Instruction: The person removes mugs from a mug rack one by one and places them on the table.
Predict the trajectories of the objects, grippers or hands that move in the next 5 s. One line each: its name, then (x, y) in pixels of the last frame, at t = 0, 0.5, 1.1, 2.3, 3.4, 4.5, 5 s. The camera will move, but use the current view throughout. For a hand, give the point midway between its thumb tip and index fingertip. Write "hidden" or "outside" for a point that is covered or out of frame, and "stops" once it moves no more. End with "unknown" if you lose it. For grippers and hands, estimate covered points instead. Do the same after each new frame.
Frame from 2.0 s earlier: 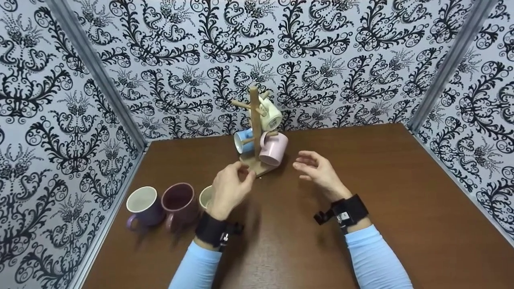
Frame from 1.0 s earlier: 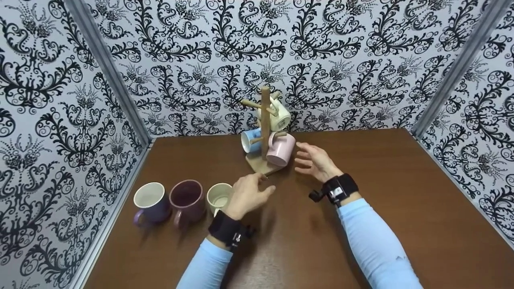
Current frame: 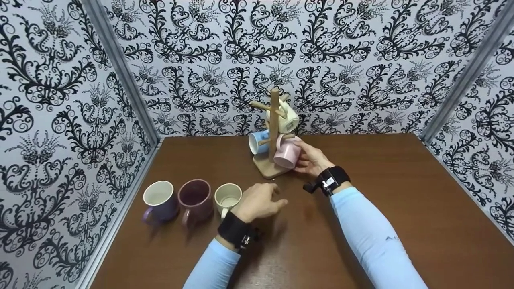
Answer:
pink mug: (288, 152) (288, 152) (290, 154) (295, 153) (300, 151) (303, 149) (305, 153)
left hand: (285, 200) (284, 201) (288, 203) (293, 209) (295, 213) (297, 202) (295, 197)
right hand: (298, 148) (292, 149) (291, 150) (297, 142) (302, 139) (305, 138) (306, 142)

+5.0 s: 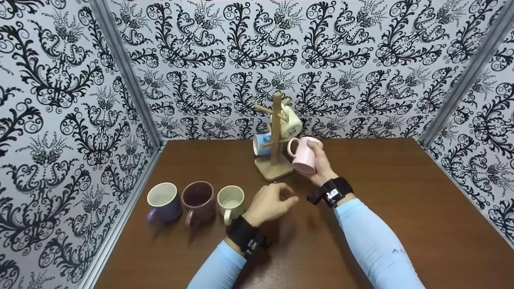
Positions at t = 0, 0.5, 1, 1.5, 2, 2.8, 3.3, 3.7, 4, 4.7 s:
pink mug: (306, 156) (307, 160) (306, 165) (304, 173) (303, 179) (301, 185) (301, 190) (301, 191) (302, 190) (294, 185)
left hand: (297, 199) (296, 197) (294, 193) (291, 188) (291, 186) (288, 189) (289, 195) stops
right hand: (307, 145) (306, 150) (305, 158) (303, 168) (301, 174) (299, 182) (300, 187) (299, 188) (300, 186) (309, 174)

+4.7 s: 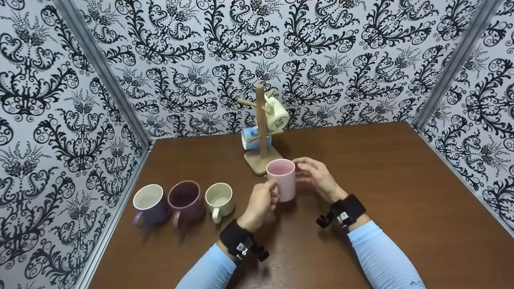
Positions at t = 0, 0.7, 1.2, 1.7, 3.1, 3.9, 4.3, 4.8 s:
pink mug: (281, 179) (271, 183) (263, 187) (256, 190) (245, 193) (243, 201) stops
left hand: (276, 190) (267, 196) (262, 201) (256, 205) (250, 210) (245, 207) (241, 184) (262, 132)
right hand: (297, 167) (299, 185) (303, 194) (304, 198) (304, 203) (303, 202) (298, 181) (288, 119)

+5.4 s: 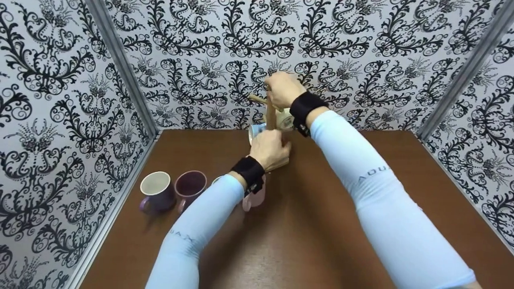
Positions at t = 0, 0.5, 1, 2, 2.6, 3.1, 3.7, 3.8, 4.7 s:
left hand: (285, 147) (279, 162) (272, 161) (268, 168) (270, 171) (276, 172) (277, 176) stops
right hand: (270, 94) (269, 93) (272, 93) (272, 95) (273, 94) (273, 95) (302, 79) (308, 80) (302, 112)

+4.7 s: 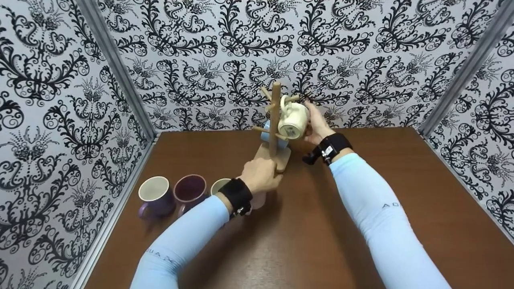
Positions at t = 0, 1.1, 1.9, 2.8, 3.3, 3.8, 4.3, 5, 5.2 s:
pale yellow mug with ring handle: (293, 120) (298, 120) (302, 117) (309, 115) (311, 113) (312, 113) (312, 114) (313, 121) (312, 123)
right hand: (302, 111) (298, 108) (302, 104) (310, 103) (312, 101) (314, 100) (313, 101) (315, 108) (314, 110)

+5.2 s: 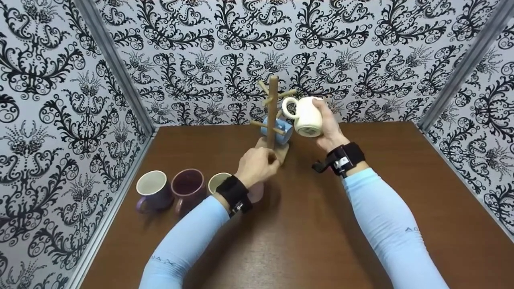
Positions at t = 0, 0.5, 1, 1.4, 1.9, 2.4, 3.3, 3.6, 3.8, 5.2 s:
pale yellow mug with ring handle: (308, 116) (305, 125) (301, 131) (298, 138) (296, 149) (295, 153) (293, 156) (294, 160) (293, 163) (287, 173)
left hand: (278, 164) (279, 159) (280, 147) (276, 144) (273, 148) (275, 152) (275, 161) (280, 168) (282, 172) (286, 194)
right hand: (311, 104) (306, 113) (300, 121) (300, 128) (298, 140) (296, 143) (293, 148) (294, 153) (293, 156) (309, 156)

